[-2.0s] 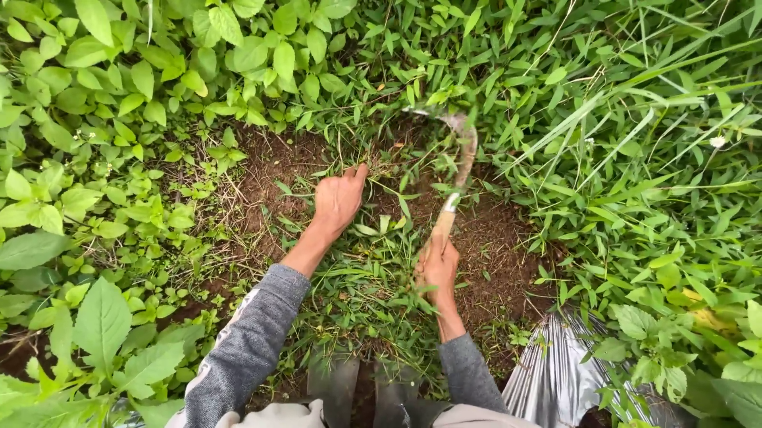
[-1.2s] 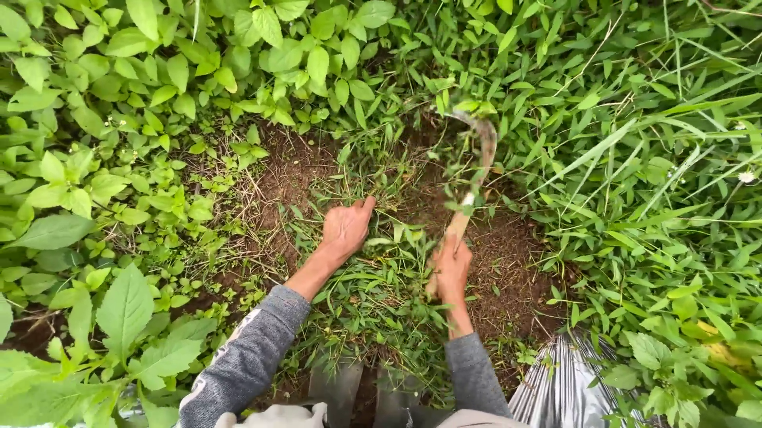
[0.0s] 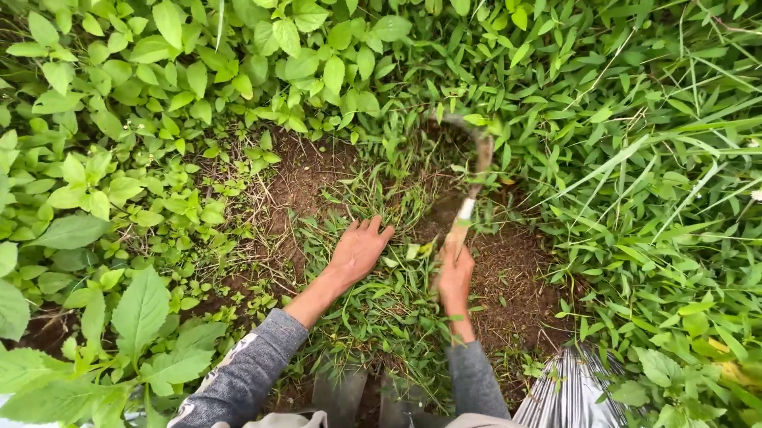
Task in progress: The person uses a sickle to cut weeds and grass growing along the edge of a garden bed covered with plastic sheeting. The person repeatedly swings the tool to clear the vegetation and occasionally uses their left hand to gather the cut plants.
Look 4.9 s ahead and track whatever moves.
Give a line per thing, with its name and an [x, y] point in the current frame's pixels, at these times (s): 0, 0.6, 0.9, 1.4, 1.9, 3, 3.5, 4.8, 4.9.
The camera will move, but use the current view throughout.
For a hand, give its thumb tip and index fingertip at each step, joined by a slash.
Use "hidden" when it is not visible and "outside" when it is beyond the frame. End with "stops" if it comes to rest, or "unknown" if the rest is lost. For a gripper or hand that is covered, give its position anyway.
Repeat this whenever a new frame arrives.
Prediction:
sickle with wooden handle: [467, 208] [469, 192] [437, 254] [470, 245] [469, 236] [417, 245] [442, 222] [454, 192] [432, 194]
left hand: [371, 239]/[380, 236] [381, 230]/[388, 230] [399, 226]/[429, 201] [404, 215]/[421, 209] [376, 204]/[380, 210] [361, 237]/[361, 242] [361, 241]/[360, 246] stops
right hand: [452, 245]/[439, 253] [459, 229]/[447, 241] [437, 289]/[427, 308] [462, 280]/[448, 294] [460, 269]/[442, 278] [425, 277]/[413, 293] [441, 254]/[427, 266] [446, 222]/[431, 235] [431, 225]/[420, 242]

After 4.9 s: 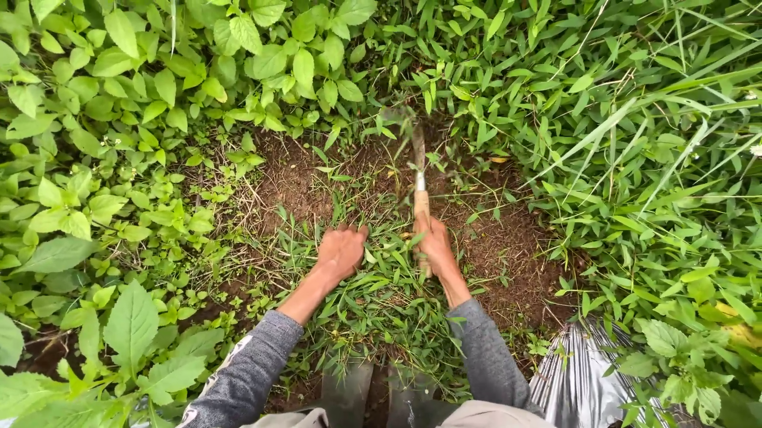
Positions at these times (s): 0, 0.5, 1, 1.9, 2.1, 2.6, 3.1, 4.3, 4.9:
sickle with wooden handle: [420, 181] [410, 191] [411, 189] [418, 205] [425, 232] [434, 242] [454, 212] [431, 207] [387, 201]
left hand: [353, 240]/[356, 243] [350, 239]/[356, 242] [352, 239]/[355, 241] [349, 240]/[358, 242] [351, 243]/[358, 244] [356, 247]/[376, 185] [351, 204]/[363, 203] [344, 249]/[354, 220] [347, 253]/[359, 222]
right hand: [422, 212]/[412, 230] [415, 222]/[409, 239] [413, 217]/[411, 238] [423, 237]/[418, 252] [431, 267]/[427, 281] [432, 278]/[429, 295] [447, 248]/[435, 261] [433, 244]/[423, 257] [405, 235]/[405, 247]

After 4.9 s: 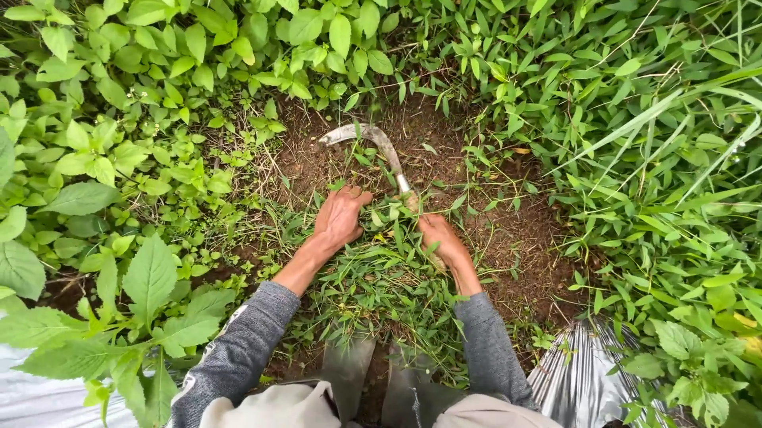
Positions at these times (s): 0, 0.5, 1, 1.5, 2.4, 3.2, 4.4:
sickle with wooden handle: [402, 183] [466, 218] [465, 203] [445, 224] [458, 356] [530, 310] [444, 348]
pile of cut weeds: [371, 271] [390, 270] [395, 260] [381, 273] [394, 308] [417, 288] [425, 268]
left hand: [357, 232]/[372, 202] [372, 245]/[398, 220] [405, 262]/[400, 202] [386, 302]/[405, 259] [371, 295]/[399, 296] [348, 325]/[330, 300] [431, 314]/[379, 274]
right hand: [418, 219]/[416, 232] [466, 254]/[457, 270] [463, 237]/[456, 256] [456, 266]/[451, 263] [437, 404]/[445, 397] [501, 339]/[503, 336] [450, 335]/[441, 348]

